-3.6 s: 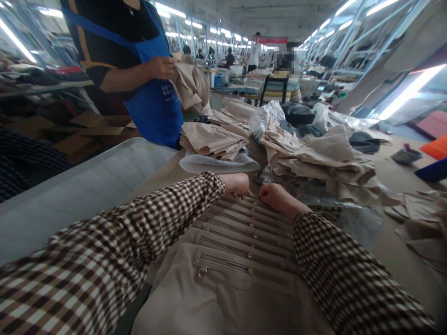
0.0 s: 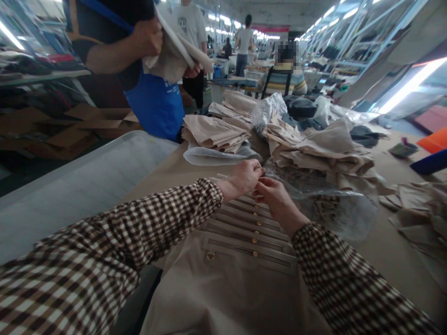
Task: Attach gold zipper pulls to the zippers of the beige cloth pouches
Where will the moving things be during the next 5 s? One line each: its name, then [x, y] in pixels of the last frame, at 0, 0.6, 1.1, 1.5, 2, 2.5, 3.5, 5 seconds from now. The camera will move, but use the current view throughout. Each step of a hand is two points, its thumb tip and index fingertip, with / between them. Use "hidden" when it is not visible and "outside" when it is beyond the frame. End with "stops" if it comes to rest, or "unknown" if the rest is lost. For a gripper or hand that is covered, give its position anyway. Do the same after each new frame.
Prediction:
bunch of gold zipper pulls with beige tabs: [258, 176] [255, 190] [253, 190] [253, 191] [253, 184] [251, 188] [251, 196] [253, 201]
left hand: [262, 169]/[260, 175] [258, 191]/[253, 194] [255, 193]/[250, 195] [252, 194]/[249, 194] [257, 195]/[262, 183] [266, 186]/[256, 190] [252, 202]/[249, 204] [256, 207]/[251, 211]
right hand: [251, 181]/[253, 184] [259, 194]/[264, 201] [262, 200]/[258, 203] [261, 201]/[259, 203] [253, 181]/[252, 184] [266, 183]/[267, 185] [263, 207]/[258, 209] [257, 209]/[259, 213]

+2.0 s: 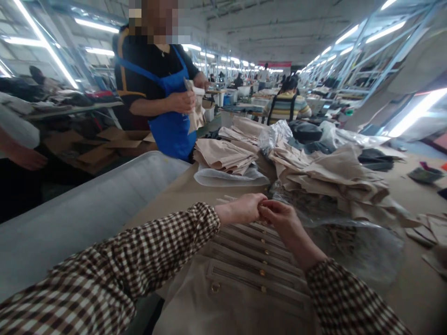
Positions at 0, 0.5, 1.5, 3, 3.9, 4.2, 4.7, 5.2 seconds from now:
bunch of gold zipper pulls with beige tabs: [261, 208] [259, 213] [259, 221] [261, 227] [253, 227] [254, 223] [257, 231] [259, 240]
left hand: [265, 219]/[270, 207] [274, 211]/[264, 215] [260, 227]/[256, 229] [264, 233]/[259, 237] [254, 230]/[251, 234] [266, 216]/[263, 225] [270, 212]/[269, 227] [270, 243]/[264, 245]
right hand: [260, 206]/[260, 208] [273, 208]/[275, 210] [272, 233]/[266, 235] [266, 236]/[267, 240] [271, 241]/[267, 244] [265, 231]/[263, 234] [259, 230]/[260, 230] [270, 242]/[269, 244]

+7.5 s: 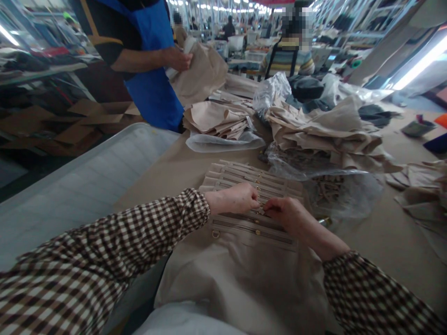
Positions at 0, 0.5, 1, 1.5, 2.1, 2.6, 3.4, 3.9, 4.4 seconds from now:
bunch of gold zipper pulls with beige tabs: [254, 202] [249, 203] [247, 198] [251, 204] [253, 209] [250, 212] [253, 209] [254, 218] [250, 226]
left hand: [256, 205]/[250, 209] [249, 204]/[246, 210] [268, 180]/[263, 190] [273, 198]/[259, 209] [259, 212]/[250, 218] [254, 214]/[246, 219] [261, 200]/[263, 187] [275, 216]/[254, 224] [251, 227]/[244, 236]
right hand: [268, 211]/[264, 214] [266, 212]/[260, 213] [248, 192]/[246, 194] [259, 197]/[262, 200] [263, 218]/[262, 217] [263, 221]/[262, 228] [257, 202]/[252, 204] [264, 223]/[260, 227] [267, 235]/[263, 240]

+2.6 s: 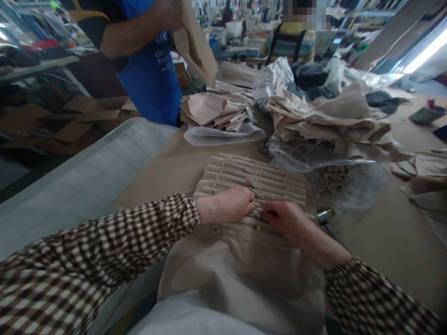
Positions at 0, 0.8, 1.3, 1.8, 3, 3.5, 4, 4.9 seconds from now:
mallet with yellow and black head: [328, 221] [328, 221] [328, 221] [328, 221] [360, 247] [339, 223] [318, 198] [289, 188]
bunch of gold zipper pulls with beige tabs: [251, 206] [254, 202] [255, 211] [251, 220] hidden hidden hidden hidden
left hand: [255, 207]/[247, 212] [262, 193]/[264, 180] [277, 209]/[256, 217] [252, 221]/[245, 229] unknown
right hand: [265, 214]/[264, 221] [258, 195]/[253, 197] [266, 216]/[261, 221] [269, 228]/[265, 233] [369, 290]/[355, 280] unknown

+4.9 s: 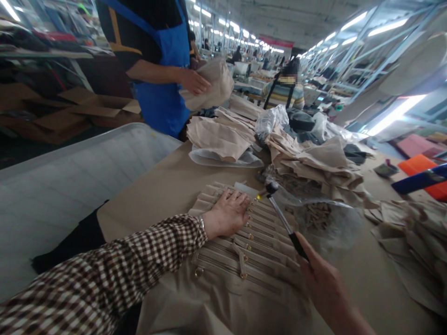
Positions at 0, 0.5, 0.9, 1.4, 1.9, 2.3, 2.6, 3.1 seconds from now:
mallet with yellow and black head: [285, 221] [296, 227] [282, 236] [280, 248] [284, 273] [281, 257] [283, 269] [298, 293]
left hand: [248, 215]/[250, 200] [248, 215]/[250, 199] [247, 214]/[249, 199] [246, 214]/[248, 199] [245, 258]/[244, 230] [241, 254]/[243, 229] [238, 251]/[243, 230] [238, 252]/[243, 230]
right hand: [300, 256]/[293, 234] [300, 264]/[298, 239] [298, 278]/[294, 249] [299, 292]/[292, 263] [312, 331]/[305, 294] [306, 312]/[296, 277] [309, 332]/[304, 293] outside/[313, 326]

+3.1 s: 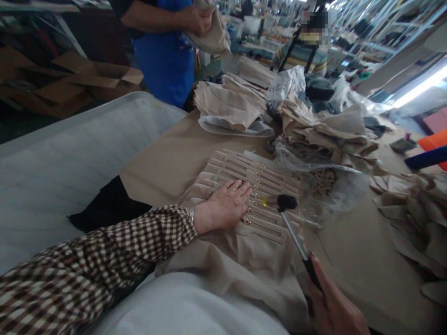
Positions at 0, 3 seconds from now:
mallet with yellow and black head: [297, 240] [342, 227]
right hand: [307, 287]/[308, 258] [365, 117]/[359, 124]

